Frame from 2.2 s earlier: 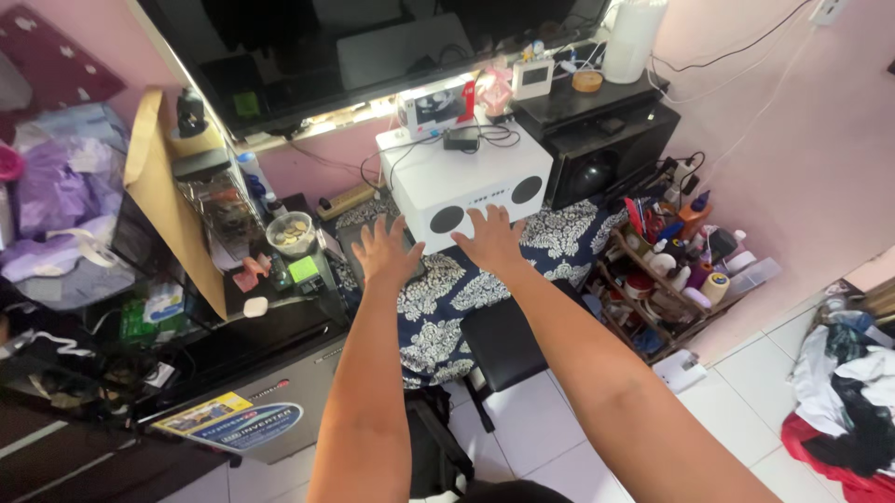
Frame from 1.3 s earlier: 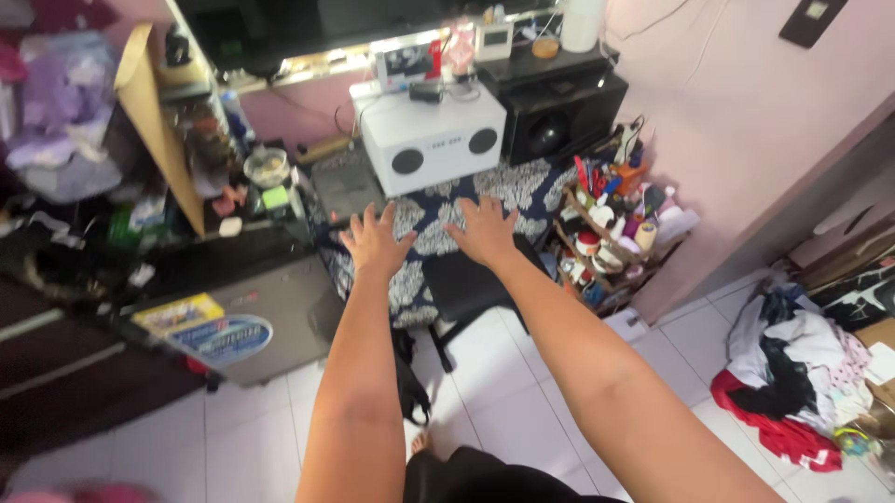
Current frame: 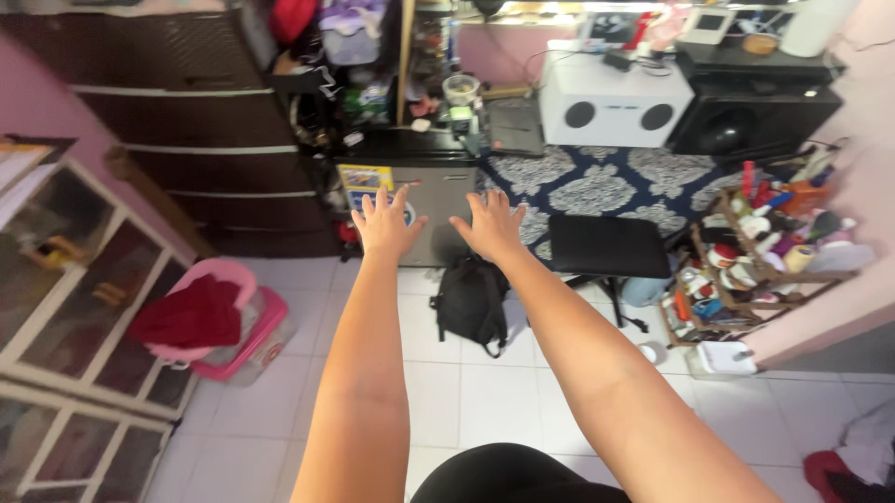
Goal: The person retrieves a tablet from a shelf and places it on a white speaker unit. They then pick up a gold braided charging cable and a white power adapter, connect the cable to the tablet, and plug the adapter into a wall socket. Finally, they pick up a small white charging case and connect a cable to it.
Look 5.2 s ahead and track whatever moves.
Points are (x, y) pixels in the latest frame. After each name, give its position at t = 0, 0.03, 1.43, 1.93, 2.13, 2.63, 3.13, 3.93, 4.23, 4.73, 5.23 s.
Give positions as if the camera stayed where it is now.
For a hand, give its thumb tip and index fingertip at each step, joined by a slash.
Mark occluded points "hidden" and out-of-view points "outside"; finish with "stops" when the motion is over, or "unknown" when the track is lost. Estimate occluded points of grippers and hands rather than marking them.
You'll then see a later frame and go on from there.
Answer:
left hand: (429, 219)/(408, 177) (421, 220)/(400, 179) (168, 332)/(120, 299) (124, 332)/(74, 308) (91, 307)/(33, 287) outside outside outside outside outside outside
right hand: (445, 219)/(466, 188) (437, 221)/(458, 190) (189, 330)/(205, 289) (146, 327)/(157, 289) (110, 298)/(117, 263) (9, 261)/(2, 232) outside outside outside outside outside

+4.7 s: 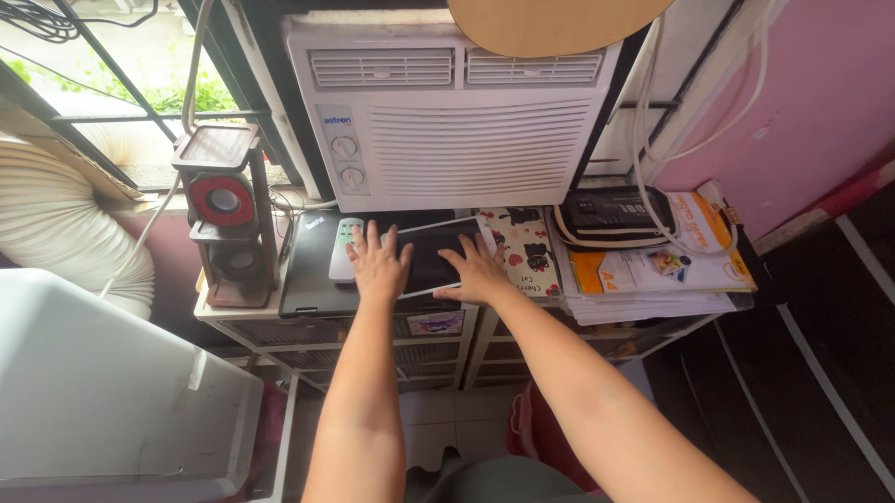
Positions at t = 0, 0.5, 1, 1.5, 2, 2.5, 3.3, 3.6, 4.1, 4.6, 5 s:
white tablet with black screen: (435, 256) (436, 251) (443, 263) (450, 286) (456, 282) (495, 299) outside outside outside outside outside
left hand: (411, 246)/(393, 225) (427, 250)/(384, 230) (432, 259)/(395, 239) (438, 297)/(405, 268) (453, 300)/(407, 283) (475, 279)/(459, 288) outside outside outside outside outside
right hand: (435, 300)/(439, 251) (434, 294)/(446, 247) (446, 305)/(454, 257) (473, 314)/(478, 260) (496, 290)/(514, 286) (531, 307)/(528, 317) outside outside outside unknown

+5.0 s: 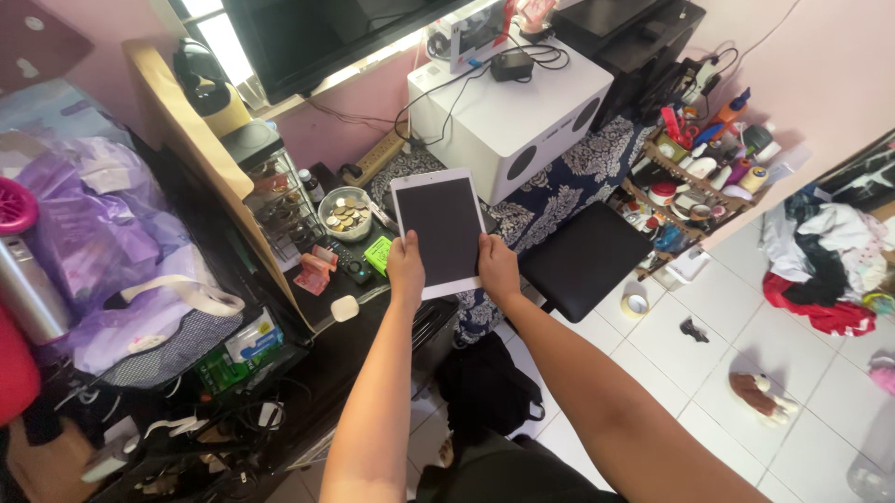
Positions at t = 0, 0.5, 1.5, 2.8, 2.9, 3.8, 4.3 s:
white tablet with black screen: (441, 232) (438, 237) (432, 220) (488, 132) (492, 125) (484, 109) (491, 108)
left hand: (410, 223)/(416, 247) (409, 227)/(416, 251) (401, 214)/(411, 235) (462, 130)/(465, 154) (467, 127)/(469, 149) (456, 114)/(454, 142) (367, 164)/(370, 187)
right hand: (481, 227)/(482, 245) (480, 231)/(480, 247) (471, 213)/(473, 230) (516, 121)/(523, 131) (518, 114)/(527, 124) (499, 108)/(497, 97) (432, 150)/(428, 131)

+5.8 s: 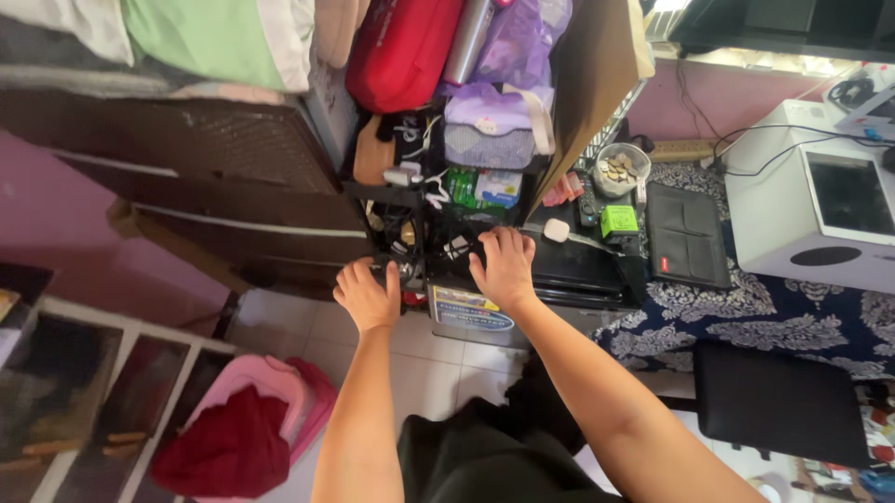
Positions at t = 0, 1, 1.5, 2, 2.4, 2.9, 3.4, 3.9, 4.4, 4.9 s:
coiled gold braided cable with white power adapter: hidden hidden hidden (423, 137) (415, 147) (399, 148) (400, 127) (402, 81) (418, 105) (421, 103)
black cable: hidden hidden hidden hidden hidden hidden hidden (390, 94) (414, 91) (407, 95)
left hand: (394, 262)/(369, 255) (430, 131)/(427, 98) (429, 111)/(432, 112) (427, 141)/(423, 125) (420, 158)/(402, 145) (396, 147)/(393, 126) (389, 117)/(377, 93) (383, 82)/(393, 64) (398, 101)/(407, 71) (375, 73)/(407, 75)
right hand: (472, 258)/(481, 237) (432, 172)/(430, 151) (427, 161)/(427, 139) (429, 165)/(428, 132) (429, 168)/(439, 127) (403, 168)/(427, 136) (405, 141)/(437, 109) (409, 87)/(434, 47) (430, 93)/(449, 69) (434, 88)/(445, 64)

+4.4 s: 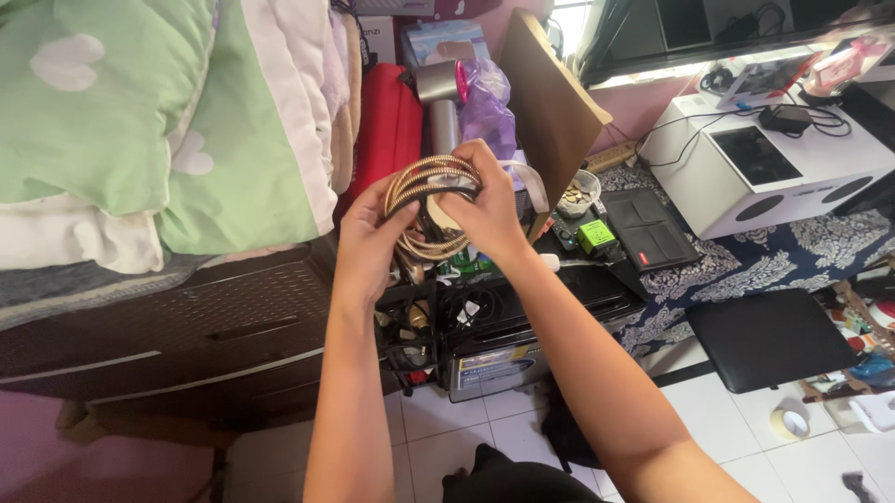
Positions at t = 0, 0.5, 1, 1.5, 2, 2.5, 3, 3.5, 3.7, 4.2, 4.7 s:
coiled gold braided cable with white power adapter: (432, 205) (434, 202) (443, 192) (440, 177) (453, 173) (531, 116) (559, 117) (520, 149) (507, 159) (539, 170) (537, 200)
black cable: (425, 194) (419, 199) (420, 199) (410, 205) (414, 207) (461, 134) (523, 149) (520, 180) (521, 188) (410, 106) hidden
left hand: (413, 207)/(409, 178) (378, 189)/(405, 181) (377, 210)/(373, 193) (424, 249)/(400, 228) (379, 249)/(374, 247) (390, 254)/(380, 242) (423, 244)/(412, 233) (487, 192)/(491, 158) (463, 170)/(468, 166) (326, 87)/(358, 77) (481, 115)/(479, 105)
right hand: (443, 192)/(455, 167) (443, 186)/(447, 163) (460, 179)/(467, 156) (457, 160)/(458, 142) (471, 155)/(474, 136) (569, 89)/(572, 64) (594, 92)/(600, 71) (551, 128)/(536, 108) (535, 141)/(513, 135) (571, 146)/(547, 156) (569, 179)/(554, 187)

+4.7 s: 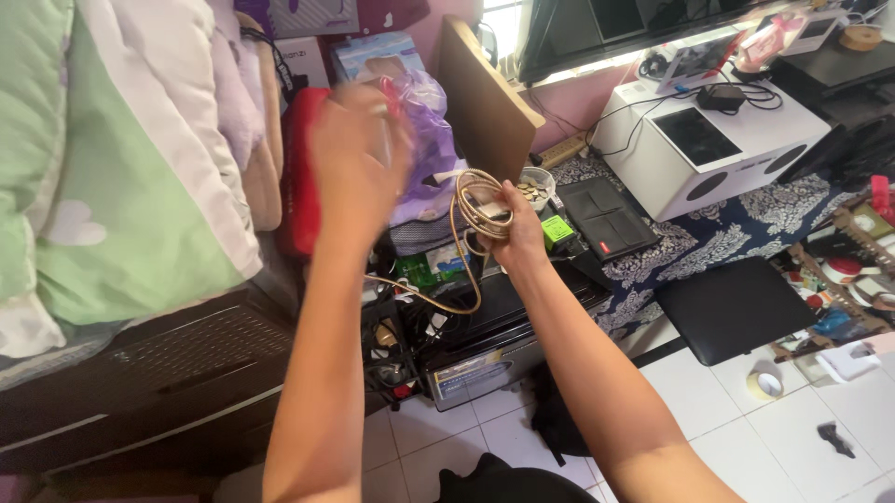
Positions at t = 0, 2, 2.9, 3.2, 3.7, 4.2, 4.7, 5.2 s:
coiled gold braided cable with white power adapter: (482, 205) (859, 84) (852, 217) outside outside outside outside outside
left hand: (398, 134)/(394, 124) (376, 246)/(354, 253) (800, 279)/(813, 222) (886, 282)/outside outside outside outside outside
right hand: (510, 181)/(498, 190) outside (893, 189)/outside outside outside outside outside outside

